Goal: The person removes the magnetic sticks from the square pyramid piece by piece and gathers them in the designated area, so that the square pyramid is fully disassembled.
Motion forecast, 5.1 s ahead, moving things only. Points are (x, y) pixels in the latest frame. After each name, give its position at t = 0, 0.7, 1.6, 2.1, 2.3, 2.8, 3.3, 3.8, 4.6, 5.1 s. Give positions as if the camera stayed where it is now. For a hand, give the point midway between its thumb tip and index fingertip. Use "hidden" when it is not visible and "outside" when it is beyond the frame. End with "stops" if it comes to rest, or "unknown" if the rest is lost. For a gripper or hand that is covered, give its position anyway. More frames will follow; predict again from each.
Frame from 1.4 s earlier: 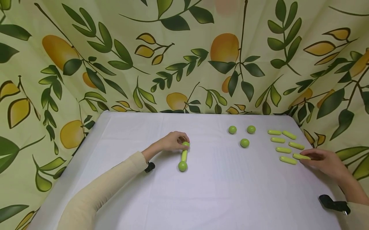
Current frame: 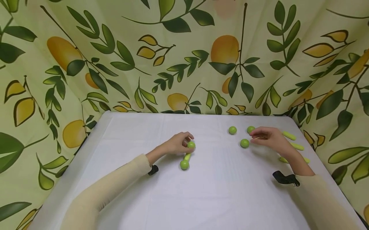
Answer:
green magnetic ball: (191, 146) (192, 144) (196, 146) (202, 148) (205, 149) (217, 144) (224, 145) stops
green magnetic ball: (184, 165) (180, 160) hidden hidden hidden hidden (178, 152) stops
lime green magnetic stick: (187, 156) (186, 151) (187, 147) (193, 149) (195, 149) (190, 146) (187, 147) (188, 148) stops
left hand: (195, 146) (191, 147) (190, 150) (195, 152) (198, 152) (193, 149) (191, 149) (191, 150) (191, 151) (185, 152)
right hand: (253, 139) (222, 142) (195, 149) (203, 151) (205, 152) (219, 147) (226, 146) (229, 146) (229, 143) (219, 139)

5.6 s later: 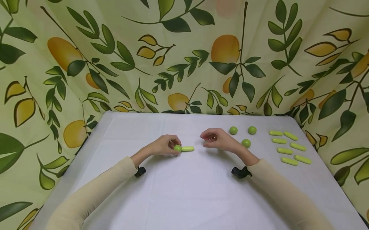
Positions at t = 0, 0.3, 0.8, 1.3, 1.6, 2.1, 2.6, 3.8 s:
lime green magnetic stick: (188, 149) (188, 149) (189, 149) (189, 151) (194, 151) (225, 153) (275, 162) (302, 174)
right hand: (204, 143) (196, 147) (190, 152) (190, 153) (194, 154) (227, 156) (279, 166) (306, 177)

